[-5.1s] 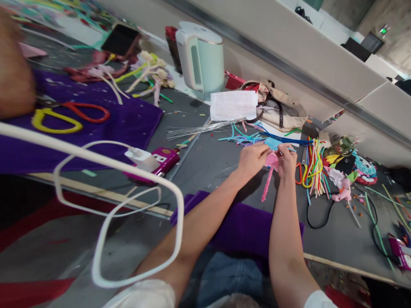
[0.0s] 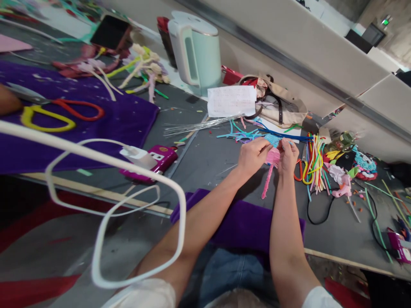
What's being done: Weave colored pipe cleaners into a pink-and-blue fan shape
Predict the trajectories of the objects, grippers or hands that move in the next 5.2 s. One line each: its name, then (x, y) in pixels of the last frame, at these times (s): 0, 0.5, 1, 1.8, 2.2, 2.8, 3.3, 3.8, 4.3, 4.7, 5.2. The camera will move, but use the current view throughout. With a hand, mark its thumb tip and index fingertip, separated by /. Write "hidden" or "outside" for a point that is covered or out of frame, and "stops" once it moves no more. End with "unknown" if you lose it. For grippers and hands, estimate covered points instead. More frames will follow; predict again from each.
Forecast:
left hand: (273, 146)/(271, 151) (276, 150)/(269, 155) (272, 145)/(270, 150) (274, 147)/(271, 149) (278, 148)/(272, 156) (274, 147)/(273, 149) (277, 150)/(271, 153) (274, 149)/(271, 151) (278, 150)/(271, 154) (279, 152)/(273, 157) (276, 147)/(272, 153)

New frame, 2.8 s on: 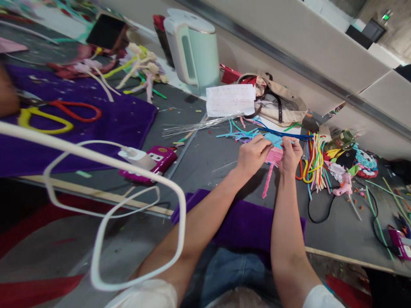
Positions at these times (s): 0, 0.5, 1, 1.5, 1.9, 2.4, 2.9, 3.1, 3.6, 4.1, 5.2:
left hand: (273, 146)/(272, 148) (276, 149)/(270, 152) (274, 148)/(271, 150) (277, 149)/(271, 153) (278, 151)/(272, 156) (275, 146)/(272, 152) (280, 152)/(273, 158) (277, 149)/(272, 149) (276, 153)/(268, 156) (276, 152)/(269, 152) (279, 153)/(270, 151)

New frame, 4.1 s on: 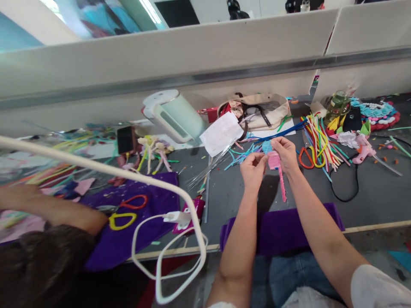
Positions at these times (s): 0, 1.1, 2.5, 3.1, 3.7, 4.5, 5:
left hand: (269, 155)/(265, 158) (271, 156)/(265, 157) (268, 155)/(265, 159) (270, 156)/(266, 157) (268, 162)/(264, 165) (267, 156)/(266, 160) (274, 159)/(272, 163)

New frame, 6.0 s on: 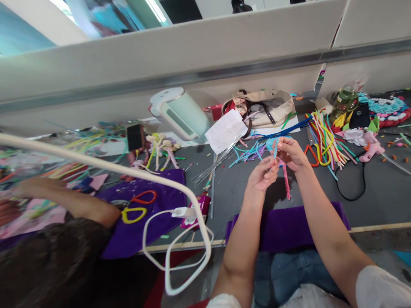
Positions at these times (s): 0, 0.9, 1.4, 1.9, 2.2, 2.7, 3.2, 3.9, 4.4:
left hand: (277, 159)/(274, 164) (273, 156)/(271, 159) (278, 156)/(273, 159) (280, 157)/(279, 157) (284, 161)/(281, 158) (272, 152)/(270, 150) (265, 149)/(265, 147) (260, 148)/(260, 145) (272, 151)/(271, 153)
right hand: (277, 145)/(279, 147) (274, 141)/(276, 144) (275, 141)/(275, 144) (281, 137)/(281, 140) (288, 134)/(288, 136) (277, 165)/(277, 161) (273, 169)/(270, 168) (275, 168)/(272, 166) (277, 164)/(274, 165)

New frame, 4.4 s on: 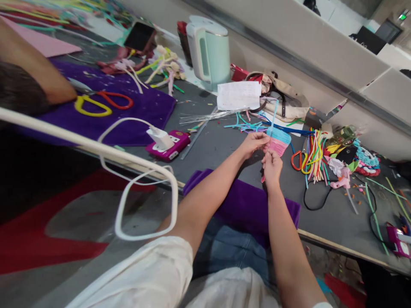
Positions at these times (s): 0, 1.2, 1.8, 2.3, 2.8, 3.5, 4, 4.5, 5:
light blue pipe cleaner: hidden hidden hidden (235, 131) (241, 132) (267, 150) (264, 152) (275, 155) (284, 163)
left hand: (271, 139)/(269, 141) (261, 131)/(265, 138) (247, 138)/(248, 131) (237, 137)/(236, 131) (247, 132)/(245, 127) (275, 151)/(271, 150) (268, 146)/(266, 145) (275, 157)/(274, 156) (278, 162)/(278, 159)
right hand: (269, 152)/(264, 152) (272, 156)/(271, 158) (275, 159)/(274, 160) (274, 158)/(271, 160) (271, 157)/(267, 158) (275, 157)/(272, 158) (264, 158)/(262, 158) (282, 155)/(284, 152) (298, 157)/(294, 157)

